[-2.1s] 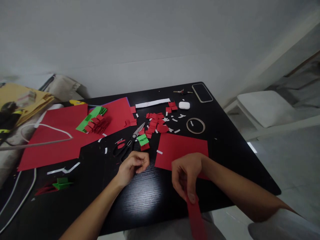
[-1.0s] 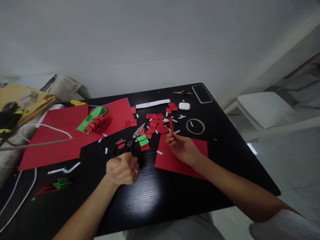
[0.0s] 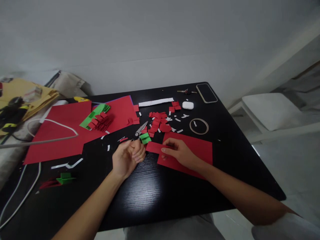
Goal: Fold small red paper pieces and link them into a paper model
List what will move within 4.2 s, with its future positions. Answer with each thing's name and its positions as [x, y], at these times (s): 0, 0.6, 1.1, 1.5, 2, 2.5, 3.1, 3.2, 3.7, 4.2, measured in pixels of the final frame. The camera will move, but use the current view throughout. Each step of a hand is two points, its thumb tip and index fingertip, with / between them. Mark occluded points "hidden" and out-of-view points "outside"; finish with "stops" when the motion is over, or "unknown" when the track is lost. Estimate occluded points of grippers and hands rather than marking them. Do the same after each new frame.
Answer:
left hand: [133, 139]/[132, 155] [144, 145]/[134, 169] [144, 144]/[146, 143] [144, 144]/[142, 143] [140, 140]/[139, 145] [119, 131]/[143, 134] [117, 131]/[146, 127] [119, 132]/[146, 128] [133, 138]/[146, 132] [149, 155]/[153, 139]

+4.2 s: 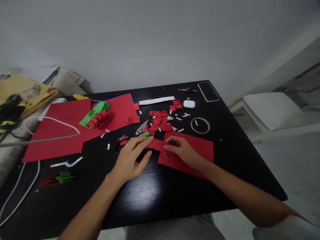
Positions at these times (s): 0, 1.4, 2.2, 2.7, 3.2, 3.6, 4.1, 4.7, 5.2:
folded red paper strip: [161, 145] [156, 146] [162, 162] [154, 156] [154, 152] [156, 158] [164, 162] [163, 170] [166, 164]
left hand: [149, 154]/[154, 138] [146, 142]/[145, 146] [155, 153]/[155, 158] [145, 145]/[145, 151] [146, 144]/[146, 148] [149, 146]/[148, 152] [154, 151]/[153, 157] [157, 156]/[155, 161] [151, 153]/[149, 158]
right hand: [162, 147]/[165, 147] [161, 147]/[163, 150] [158, 157]/[159, 158] [159, 155]/[158, 155] [161, 152]/[160, 153] [158, 159]/[159, 157] [159, 156]/[161, 156] [157, 159]/[159, 160] [161, 150]/[162, 152]

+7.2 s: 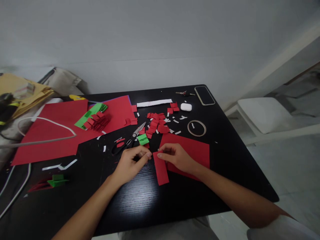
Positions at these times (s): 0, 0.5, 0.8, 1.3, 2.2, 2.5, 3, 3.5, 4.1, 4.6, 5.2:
folded red paper strip: [161, 168] [161, 168] [161, 168] [161, 168] [163, 168] [163, 170] [155, 171] [156, 160] [158, 166] [157, 170] [154, 166]
left hand: [151, 153]/[151, 158] [152, 156]/[155, 151] [152, 156]/[156, 152] [153, 157]/[157, 152] [154, 159]/[157, 153] [155, 163]/[158, 153] [152, 156]/[154, 156] [151, 153]/[152, 152] [150, 154]/[153, 154] [151, 154]/[154, 154] [150, 154]/[152, 151]

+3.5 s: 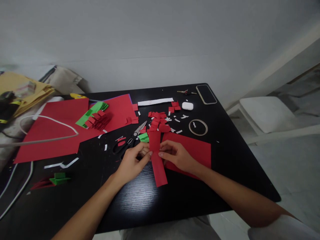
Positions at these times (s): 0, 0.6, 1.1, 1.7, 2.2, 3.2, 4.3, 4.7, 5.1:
folded red paper strip: [157, 159] [159, 165] [159, 169] [155, 165] [157, 164] [159, 159] [156, 164] [159, 165] [161, 166]
small folded green paper piece: [144, 137] [144, 137] [144, 137] [144, 137] [144, 137] [144, 139] [157, 153] [155, 155] [156, 156]
left hand: [152, 152]/[153, 151] [151, 153]/[154, 153] [152, 153]/[155, 153] [151, 153]/[153, 150] [151, 153]/[153, 150] [144, 145]/[144, 140] [153, 155]/[156, 152] stops
right hand: [157, 155]/[157, 150] [159, 154]/[159, 152] [160, 153]/[158, 153] [158, 157]/[158, 154] [159, 155]/[158, 152] [163, 149]/[158, 147] [160, 153]/[159, 146] stops

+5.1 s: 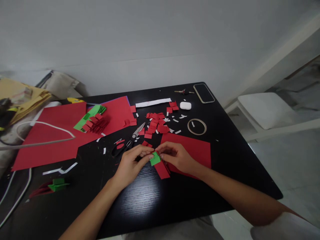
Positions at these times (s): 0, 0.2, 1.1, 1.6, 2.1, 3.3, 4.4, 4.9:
folded red paper strip: [161, 167] [162, 168] [162, 177] [163, 180] [160, 173] [160, 175] [160, 173] [159, 164]
small folded green paper piece: [155, 158] [155, 158] [155, 163] [156, 165] [157, 153] [157, 157] hidden hidden
left hand: [153, 156]/[154, 152] [152, 155]/[154, 154] [154, 158]/[155, 157] [157, 159]/[155, 160] [155, 158]/[155, 156] [151, 159]/[155, 160] [157, 160]/[154, 155] [158, 158]/[152, 158]
right hand: [159, 157]/[156, 152] [159, 156]/[155, 152] [159, 161]/[156, 157] [158, 160]/[156, 160] [158, 155]/[159, 153] [162, 158]/[157, 156] stops

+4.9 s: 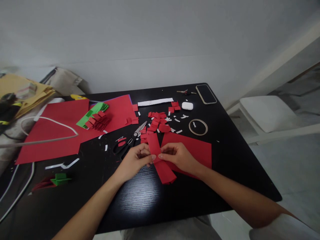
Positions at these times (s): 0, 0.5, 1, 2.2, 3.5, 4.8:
folded red paper strip: [160, 163] [160, 162] [163, 163] [160, 176] stops

